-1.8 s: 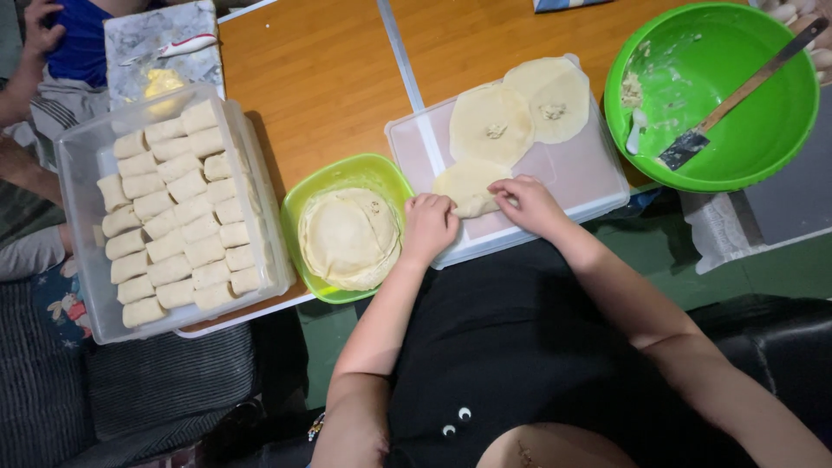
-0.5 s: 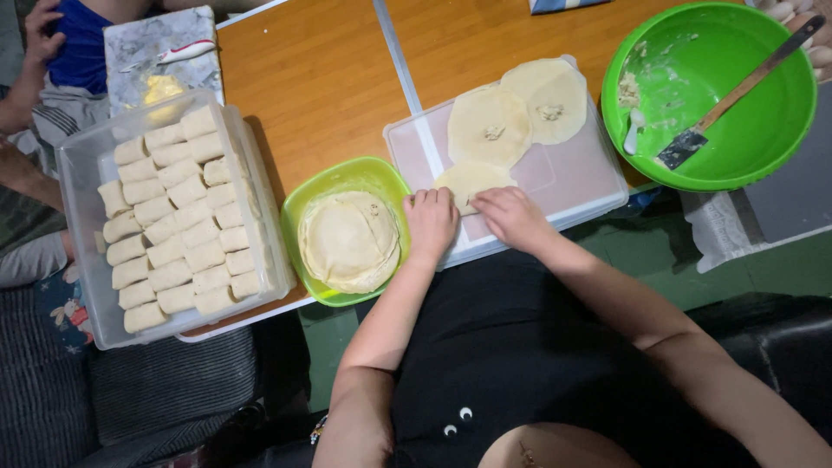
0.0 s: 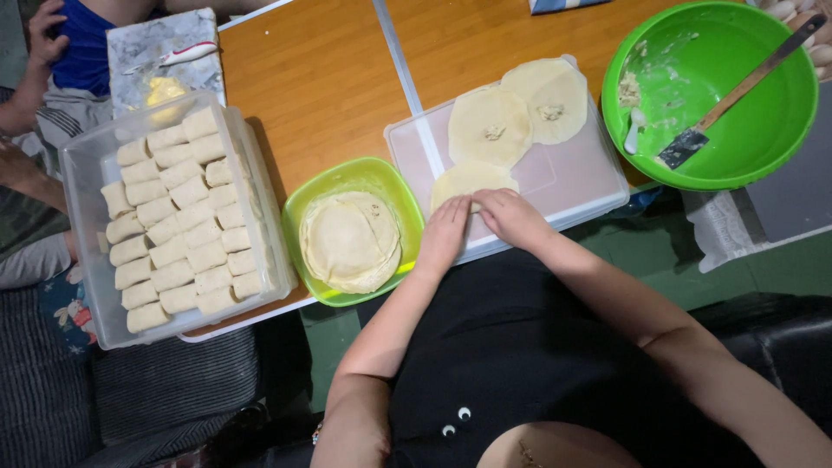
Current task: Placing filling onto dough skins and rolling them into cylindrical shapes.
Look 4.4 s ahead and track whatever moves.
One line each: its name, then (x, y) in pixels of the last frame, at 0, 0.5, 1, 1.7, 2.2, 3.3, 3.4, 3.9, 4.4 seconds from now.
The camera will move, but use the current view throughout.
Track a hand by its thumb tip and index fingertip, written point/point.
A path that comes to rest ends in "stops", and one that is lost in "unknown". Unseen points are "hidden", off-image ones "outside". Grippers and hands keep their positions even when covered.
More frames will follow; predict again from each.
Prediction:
left hand: (463, 219)/(467, 198) (456, 212)/(452, 190) (479, 227)/(487, 198) (480, 162)/(476, 158) (480, 174)/(478, 162) (455, 170)/(463, 156) (438, 173)/(441, 159) (448, 207)/(433, 207) (452, 212)/(441, 210)
right hand: (483, 215)/(474, 197) (515, 196)/(519, 174) (511, 190)/(511, 173) (479, 195)/(481, 175) (483, 210)/(480, 185) (482, 205)/(482, 178) (478, 206)/(480, 176) (478, 206)/(480, 175) (486, 210)/(478, 190)

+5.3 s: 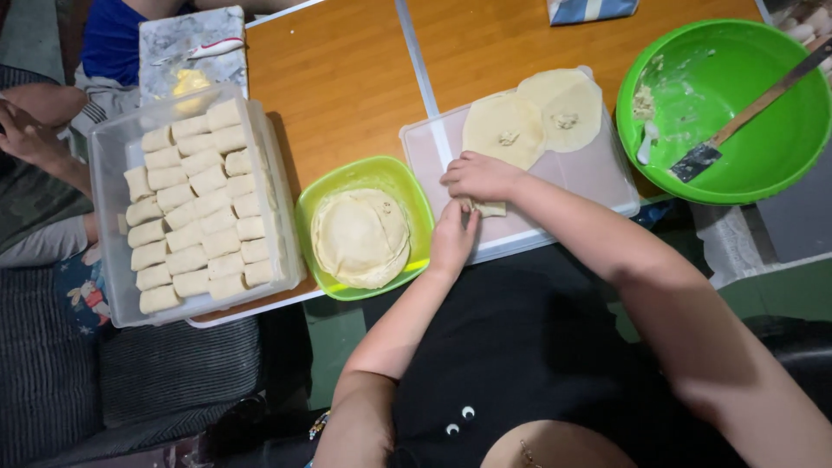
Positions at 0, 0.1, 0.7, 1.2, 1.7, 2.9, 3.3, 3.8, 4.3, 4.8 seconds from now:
left hand: (477, 213)/(464, 210) (479, 214)/(466, 206) (482, 218)/(479, 212) (482, 224)/(483, 213) (487, 225)/(491, 211) (465, 203)/(470, 192) (495, 223)/(483, 199) (459, 214)/(456, 205) (462, 222)/(459, 214) (478, 213)/(467, 200)
right hand: (467, 200)/(459, 198) (470, 197)/(462, 194) (486, 191)/(474, 186) (497, 194)/(486, 186) (502, 196)/(495, 188) (496, 206)/(497, 196) (487, 201)/(484, 189) (494, 214)/(491, 193) (530, 206)/(528, 183) (509, 207)/(510, 195)

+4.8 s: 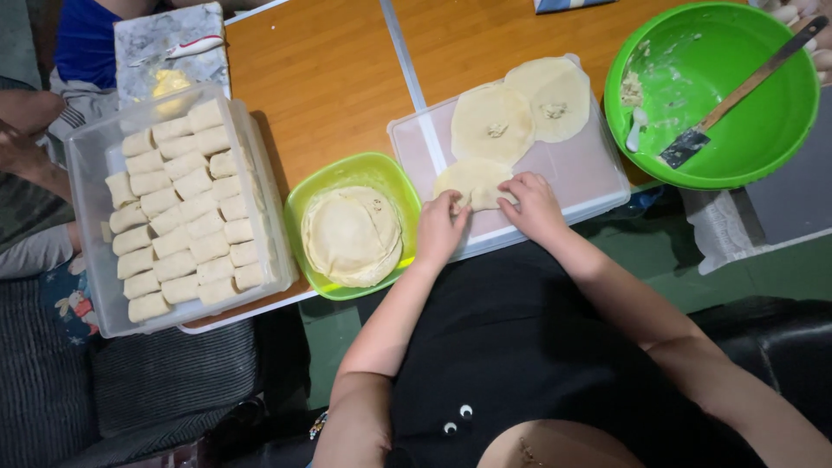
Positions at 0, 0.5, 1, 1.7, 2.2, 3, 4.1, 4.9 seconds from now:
round dough skin with filling: (474, 186) (475, 187) (474, 189) (476, 202) (472, 199) (461, 200) (466, 200) (471, 189)
left hand: (469, 211)/(458, 197) (465, 211)/(459, 203) (466, 222)/(460, 216) (477, 240)/(473, 233) (498, 232)/(498, 227) (484, 232)/(479, 224) (457, 240)/(463, 229) (459, 202)/(456, 198)
right hand: (501, 203)/(502, 191) (500, 198)/(501, 188) (506, 211)/(506, 205) (516, 210)/(518, 201) (507, 186)/(511, 185) (470, 183)/(471, 176) (498, 239)/(485, 228) (489, 202)/(484, 189)

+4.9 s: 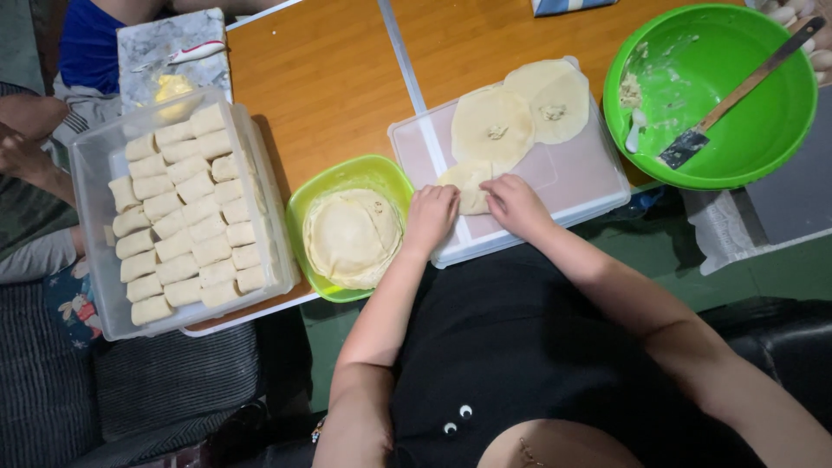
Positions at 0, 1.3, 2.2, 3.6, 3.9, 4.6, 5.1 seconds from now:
round dough skin with filling: (471, 187) (462, 185) (461, 196) stops
left hand: (458, 200)/(455, 196) (485, 224)/(484, 194) (472, 216)/(474, 196) (452, 207)/(452, 190) (486, 226)/(476, 209) (479, 215)/(469, 196) (480, 215)/(467, 204)
right hand: (489, 200)/(483, 186) (485, 168)/(481, 154) (480, 196)/(477, 188) (498, 209)/(474, 196) (494, 206)/(474, 197) (488, 211)/(470, 196) (485, 213)/(475, 201)

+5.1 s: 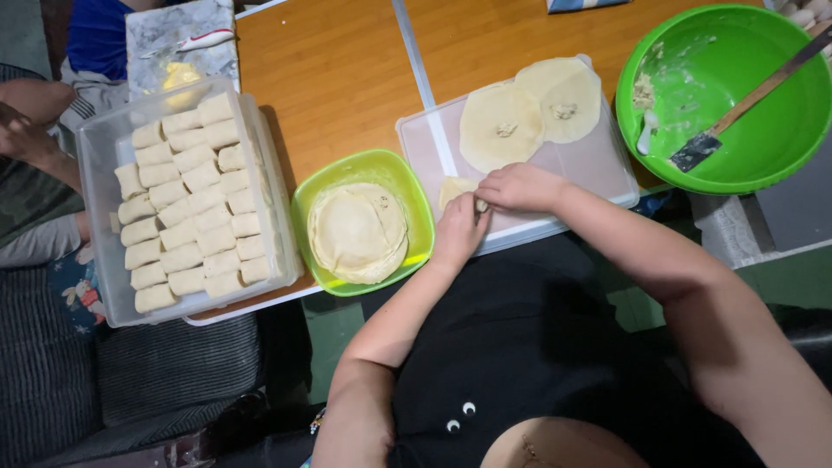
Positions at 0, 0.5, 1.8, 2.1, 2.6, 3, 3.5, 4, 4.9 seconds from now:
left hand: (487, 210)/(474, 198) (480, 237)/(479, 222) (486, 238)/(476, 211) (482, 229)/(477, 211) (474, 219)/(469, 205) (473, 210)/(470, 198) (469, 203)/(466, 192) (476, 224)/(466, 197) (467, 202)/(462, 198)
right hand: (492, 208)/(483, 196) (496, 235)/(484, 217) (496, 231)/(483, 218) (490, 222)/(478, 211) (485, 215)/(479, 204) (479, 202)/(478, 197) (479, 198)/(479, 189) (495, 215)/(481, 196) (486, 200)/(478, 192)

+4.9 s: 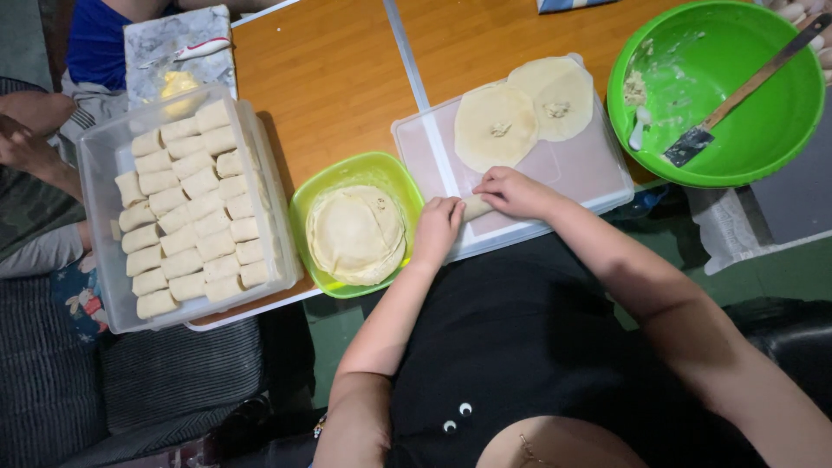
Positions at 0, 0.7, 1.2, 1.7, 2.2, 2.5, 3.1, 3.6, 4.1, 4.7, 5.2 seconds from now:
left hand: (463, 204)/(459, 201) (457, 210)/(454, 213) (454, 206)/(459, 212) (457, 201)/(454, 191) (465, 197)/(462, 185) (465, 196)/(468, 190) (455, 202)/(463, 195) (462, 201)/(467, 200) (464, 204)/(465, 201) (467, 198)/(475, 191) (461, 198)/(470, 191)
right hand: (483, 202)/(475, 195) (475, 218)/(464, 189) (479, 220)/(465, 201) (492, 228)/(475, 211) (489, 224)/(479, 212) (492, 233)/(481, 224) stops

